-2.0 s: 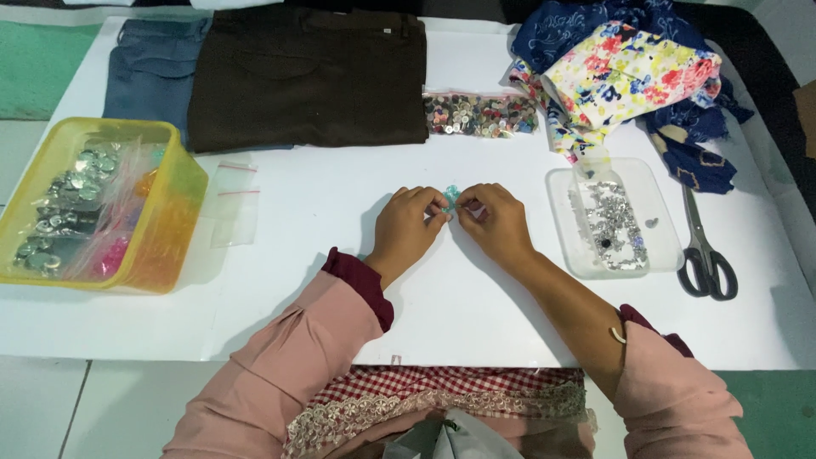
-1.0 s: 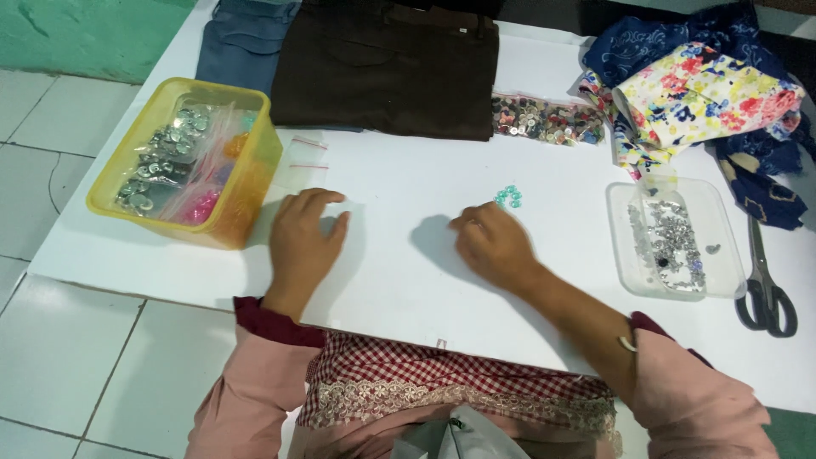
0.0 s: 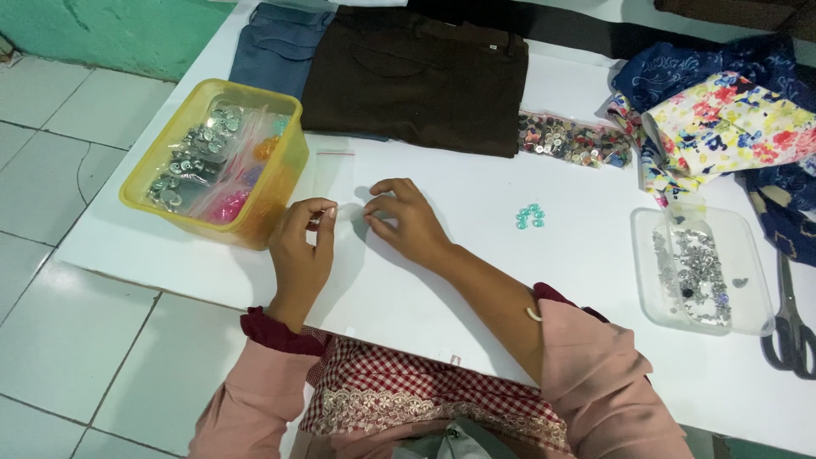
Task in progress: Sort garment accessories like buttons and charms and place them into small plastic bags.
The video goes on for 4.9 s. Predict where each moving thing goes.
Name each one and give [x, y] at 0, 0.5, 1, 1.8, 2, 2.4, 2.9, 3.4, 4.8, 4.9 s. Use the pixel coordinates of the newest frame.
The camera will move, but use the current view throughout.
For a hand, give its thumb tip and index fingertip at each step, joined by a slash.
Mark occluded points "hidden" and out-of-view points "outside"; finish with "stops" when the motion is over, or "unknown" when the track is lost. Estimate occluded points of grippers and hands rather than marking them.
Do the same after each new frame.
small clear zip bag: [349, 217] [442, 213] [529, 212] [522, 203] [523, 211] [529, 207] [511, 192] [513, 195] [507, 190] [507, 191]
left hand: [330, 209]/[331, 207] [440, 225]/[432, 177] [541, 204]/[537, 197] [518, 199]/[513, 199] [521, 207]/[522, 212] [553, 220]/[555, 176] [539, 193]/[531, 156] [543, 203]/[534, 162] [540, 197]/[526, 162] [541, 198]/[527, 161]
right hand: [370, 218]/[368, 213] [471, 203]/[467, 194] [558, 200]/[553, 167] [544, 198]/[546, 189] [541, 208]/[538, 195] [543, 205]/[537, 196] [560, 193]/[555, 178] [547, 223]/[537, 212] [553, 240]/[539, 215] [549, 241]/[533, 211]

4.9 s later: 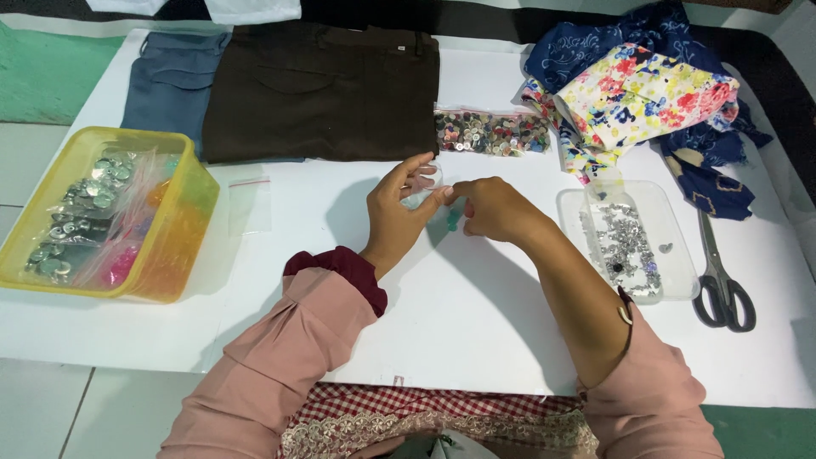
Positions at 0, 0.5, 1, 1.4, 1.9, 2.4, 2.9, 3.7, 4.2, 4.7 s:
bunch of teal buttons: [458, 213] [456, 209] [453, 156] [431, 173] [426, 201] [419, 198] stops
single teal button: hidden hidden [453, 218] [453, 218] [453, 218] [453, 218] [453, 218] [462, 155] [429, 175] hidden
right hand: [473, 229]/[455, 202] [465, 215]/[456, 205] [455, 160]/[456, 145] [435, 175]/[430, 161] [478, 147]/[476, 134] [488, 169]/[480, 150] [483, 179]/[473, 174] [460, 158]/[465, 144] [435, 177]/[438, 168] [463, 217]/[456, 209]

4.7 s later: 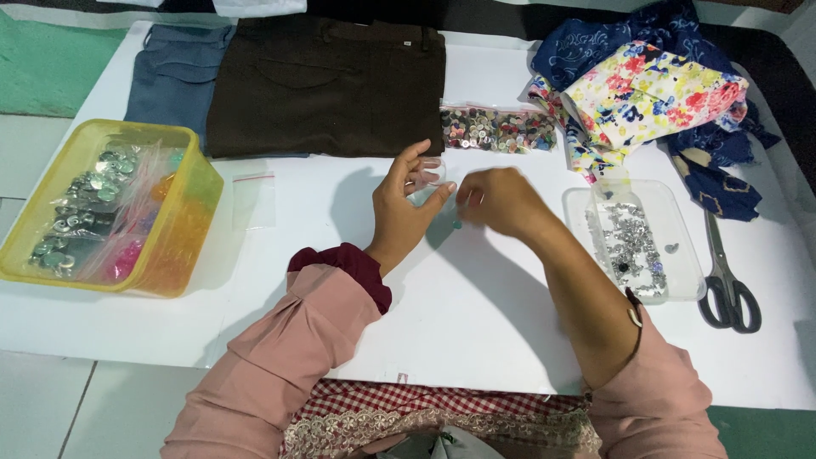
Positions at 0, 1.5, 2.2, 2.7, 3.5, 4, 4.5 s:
small clear zip bag: [427, 180] [427, 185] [422, 204] [320, 233] [165, 139] [196, 172] [204, 178]
bunch of teal buttons: [423, 196] [423, 199] [425, 226] [329, 266] [195, 168] hidden hidden
single teal button: [456, 224] [429, 179] hidden hidden hidden hidden hidden
left hand: [452, 186]/[427, 144] [454, 191]/[433, 144] [426, 206]/[413, 168] [318, 249]/[300, 217] [169, 178]/[59, 128] [211, 209]/[210, 185] [199, 208]/[196, 202]
right hand: [467, 214]/[460, 205] [435, 184]/[439, 174] [427, 180]/[425, 144] [315, 220]/[306, 193] [177, 136]/[151, 111] [210, 162]/[189, 153] [231, 174]/[235, 181]

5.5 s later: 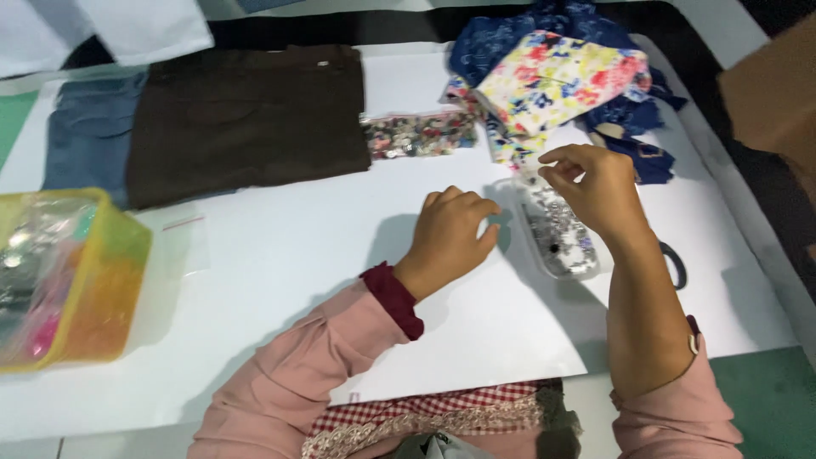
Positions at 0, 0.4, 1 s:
left hand: [489, 230]/[495, 215] [539, 218]/[540, 217] [534, 219]/[537, 224]
right hand: [549, 177]/[545, 162] [567, 218]/[559, 202] [564, 226]/[554, 215]

